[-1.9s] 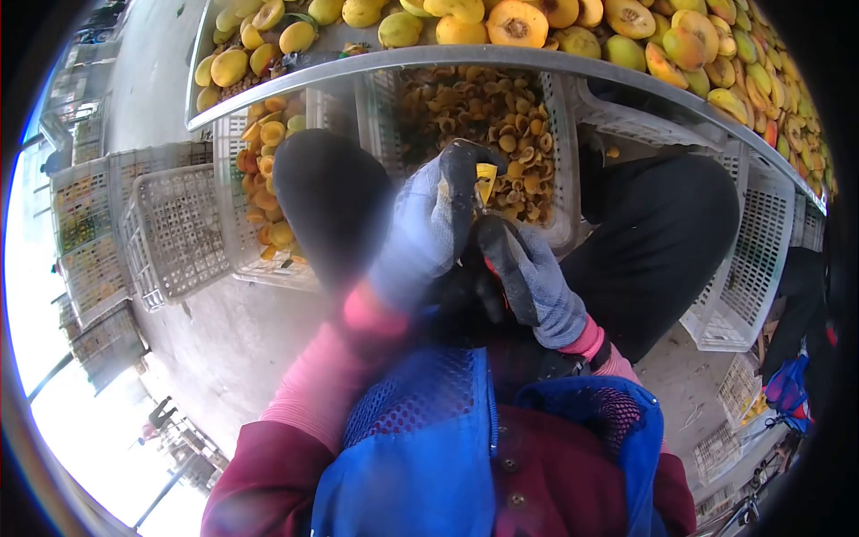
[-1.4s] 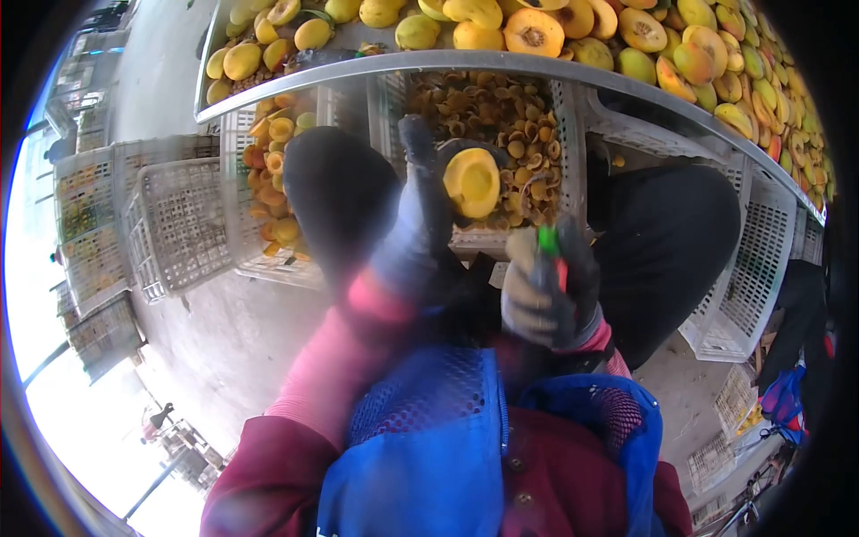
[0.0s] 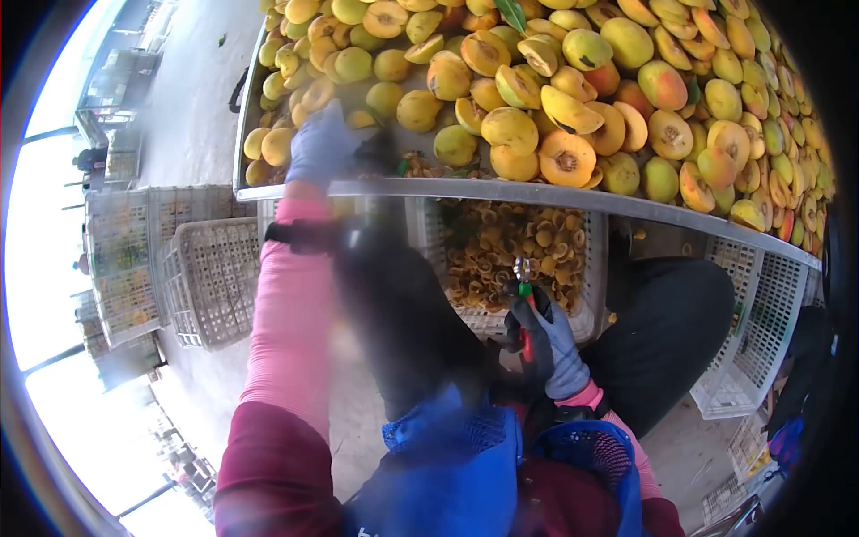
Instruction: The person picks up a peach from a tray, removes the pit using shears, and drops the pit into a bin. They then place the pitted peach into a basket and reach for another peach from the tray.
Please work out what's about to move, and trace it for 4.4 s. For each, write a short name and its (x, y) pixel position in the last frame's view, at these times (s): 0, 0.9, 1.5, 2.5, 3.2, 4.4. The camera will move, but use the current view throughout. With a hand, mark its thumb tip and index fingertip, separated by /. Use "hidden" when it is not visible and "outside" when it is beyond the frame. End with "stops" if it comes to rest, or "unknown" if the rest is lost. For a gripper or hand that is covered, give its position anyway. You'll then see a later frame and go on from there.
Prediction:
red and green pitting shears: (525, 293) (518, 332) (520, 351) (506, 323) (503, 302) (510, 342)
yellow-orange peach half: hidden (503, 302) (528, 327) hidden hidden hidden
golden peach half: hidden hidden hidden hidden (489, 277) (510, 309)
left hand: (367, 132)/(341, 110) (474, 286)/(496, 269) (519, 317)/(528, 296) (314, 163)/(292, 167) (472, 267)/(492, 248) (501, 293)/(506, 277)
right hand: (520, 303)/(513, 299) (515, 355)/(524, 318) (527, 368)/(515, 356) (518, 310)/(501, 343) (496, 324)/(496, 300) (514, 347)/(499, 347)

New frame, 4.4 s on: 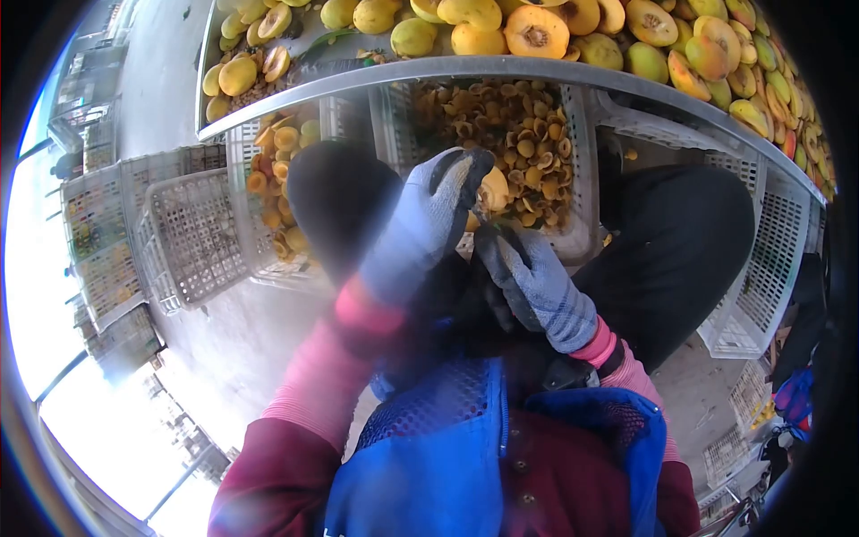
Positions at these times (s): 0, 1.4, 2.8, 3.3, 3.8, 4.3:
red and green pitting shears: (489, 228) (494, 218) (493, 255) (496, 193) (521, 190) (504, 170)
golden peach half: (486, 192) (486, 177) (498, 199) (445, 204) (354, 201) hidden
left hand: (472, 171)/(477, 155) (483, 156)/(482, 150) (466, 159)/(507, 178) (418, 174)/(446, 174) (342, 195)/(320, 179) (326, 47)/(303, 34)
right hand: (492, 230)/(476, 237) (499, 219)/(480, 226) (526, 232)/(498, 280) (474, 214)/(475, 204) (487, 210)/(492, 189) (489, 186)/(486, 178)

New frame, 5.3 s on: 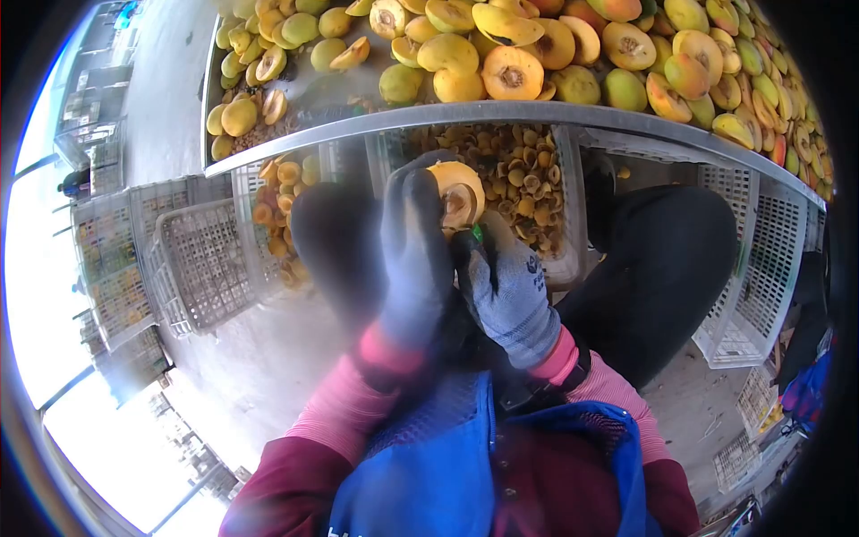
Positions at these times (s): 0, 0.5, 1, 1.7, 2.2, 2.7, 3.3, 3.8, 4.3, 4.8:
red and green pitting shears: (475, 232) (478, 256) (480, 270) (457, 233) (467, 210) (477, 259) (491, 255) (463, 233) (479, 205) (480, 243)
yellow peach half: (454, 196) (464, 215) (476, 219) hidden hidden hidden hidden hidden hidden hidden
orange-yellow peach half: (350, 54) (350, 54) (350, 54) (354, 47) (450, 168) (476, 215) (415, 229) hidden hidden hidden
small yellow-green peach half: (327, 55) (327, 55) (327, 55) (327, 55) (327, 55) (327, 55) (327, 55) (327, 55) (450, 178) (456, 212)
left hand: (417, 179)/(439, 163) (466, 212)/(466, 190) (449, 206)/(457, 186) (362, 59)/(334, 45) (425, 146)/(447, 140) (461, 187)/(482, 177) (419, 222)/(405, 194) (341, 60)/(310, 47) (416, 137)/(446, 148) (434, 184)/(433, 172)
right hand: (463, 246)/(470, 223) (486, 265)/(470, 259) (488, 246)/(480, 298) (469, 217)/(452, 260) (460, 226)/(461, 205) (484, 244)/(457, 278) (492, 237)/(486, 288) (466, 214)/(455, 247) (473, 232)/(478, 189) (474, 258)/(482, 223)

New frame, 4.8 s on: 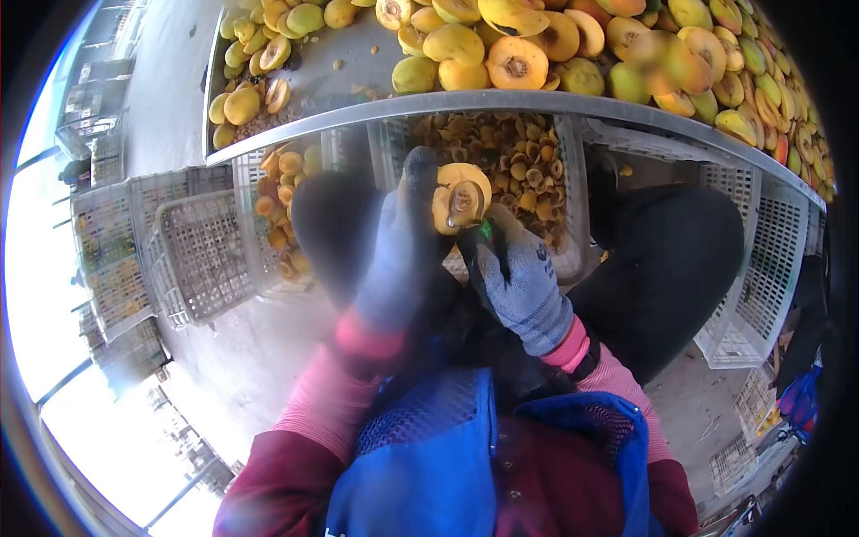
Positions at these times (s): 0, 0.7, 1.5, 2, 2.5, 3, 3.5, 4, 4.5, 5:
red and green pitting shears: (483, 230) (476, 254) (469, 241) (500, 186) (481, 206) (490, 235) (483, 244) (489, 255) (465, 231) (484, 222)
small yellow-green peach half: (459, 199) (473, 212) (254, 207) hidden hidden hidden hidden hidden hidden hidden
green-skinned peach half: (415, 75) (415, 75) (415, 75) (398, 65) (462, 171) (475, 200) (487, 207) (490, 214) (382, 220) (285, 242)
left hand: (438, 168)/(437, 158) (468, 195)/(478, 175) (257, 191)/(246, 184) (405, 79)/(391, 51) (420, 148)/(455, 145) (450, 176)/(472, 171) (483, 196)/(491, 182) (475, 188)/(503, 192) (389, 215)/(386, 191) (261, 234)/(267, 210)
right hand: (477, 244)/(486, 209) (477, 256)/(458, 267) (473, 220)/(453, 254) (501, 182)/(481, 209) (470, 225)/(479, 196) (480, 251)/(483, 222) (478, 269)/(465, 263) (500, 237)/(497, 278) (456, 239)/(443, 238) (467, 231)/(458, 235)

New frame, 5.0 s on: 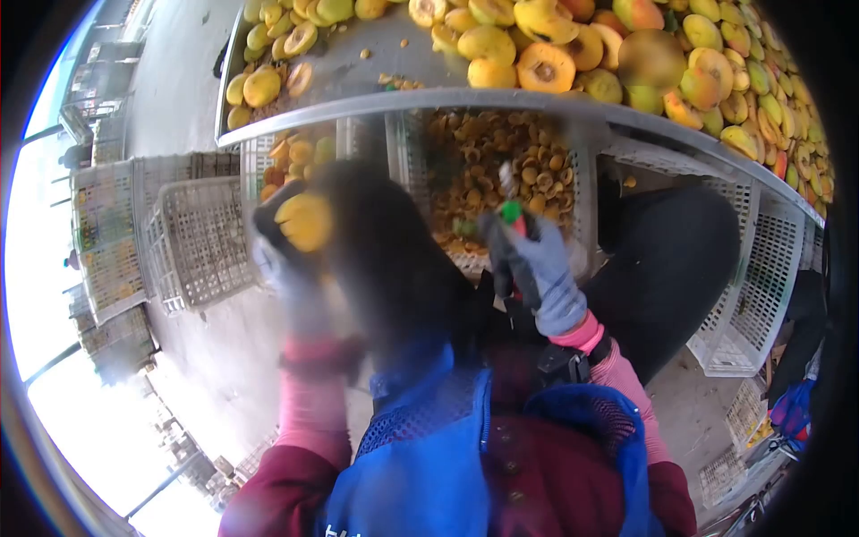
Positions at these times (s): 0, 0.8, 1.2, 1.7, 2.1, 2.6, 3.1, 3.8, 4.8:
red and green pitting shears: (511, 212) (536, 181) (550, 159) (526, 204) (515, 232) (524, 227) (507, 269) (504, 204) (541, 182)
large yellow peach half: hidden hidden (535, 173) (465, 176) (490, 191) (502, 190) (494, 215) (463, 209) hidden
large orange peach half: (545, 70) (470, 69) (445, 71) (445, 71) (445, 71) (445, 71) (445, 71) (445, 71) (466, 63)
left hand: (281, 210)/(287, 189) (472, 47)/(480, 21) (536, 210)/(545, 141) (468, 195)/(444, 151) (469, 199)/(475, 180) (496, 197)/(495, 173) (505, 202)/(506, 184) (427, 191)/(433, 170) (480, 62)/(454, 44)
right hand: (496, 219)/(484, 224) (532, 177)/(513, 197) (551, 172)/(527, 165) (502, 226)/(508, 202) (500, 243)/(516, 223) (513, 243)/(513, 216) (520, 242)/(499, 293) (482, 228)/(492, 204) (532, 185)/(527, 180)

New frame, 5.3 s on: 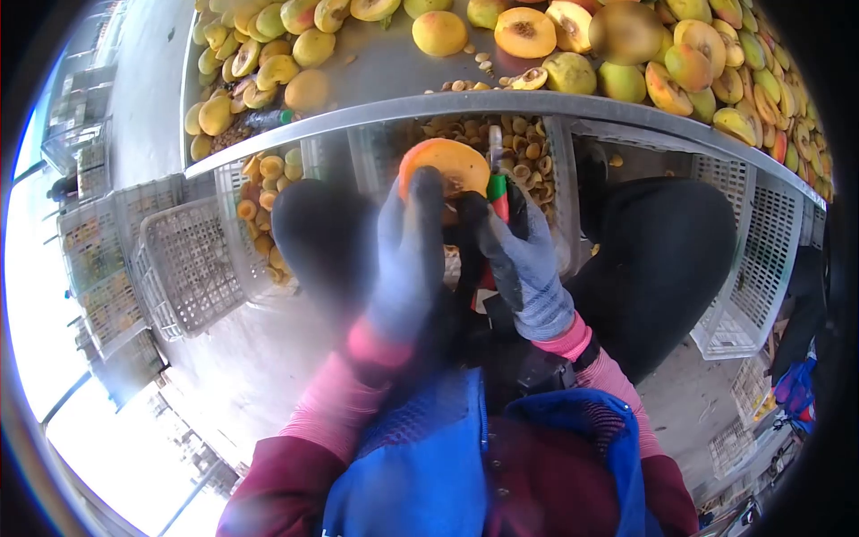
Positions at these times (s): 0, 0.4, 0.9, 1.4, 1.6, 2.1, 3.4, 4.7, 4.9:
red and green pitting shears: (498, 185) (473, 240) (480, 248) (467, 289) (472, 289) (458, 271) (474, 240) (471, 297) (468, 296)
large orange peach half: (444, 175) (440, 194) (459, 205) (449, 231) (459, 230) (262, 232) hidden hidden hidden
golden yellow peach half: (307, 91) (307, 91) (307, 91) (307, 91) (307, 91) (307, 91) (441, 209) (457, 248) (460, 246)
left hand: (427, 172)/(454, 168) (412, 201)/(440, 176) (444, 214)/(463, 197) (449, 218)/(461, 201) (439, 211)/(467, 205) (273, 221)/(252, 203) (411, 194)/(435, 167) (454, 231)/(472, 208) (437, 227)/(465, 212)
right hand: (481, 201)/(482, 182) (461, 257)/(475, 224) (477, 274)/(474, 237) (482, 263)/(467, 317) (486, 264)/(480, 319) (467, 246)/(457, 282) (466, 259)/(470, 231) (485, 272)/(477, 326) (481, 271)/(480, 325)

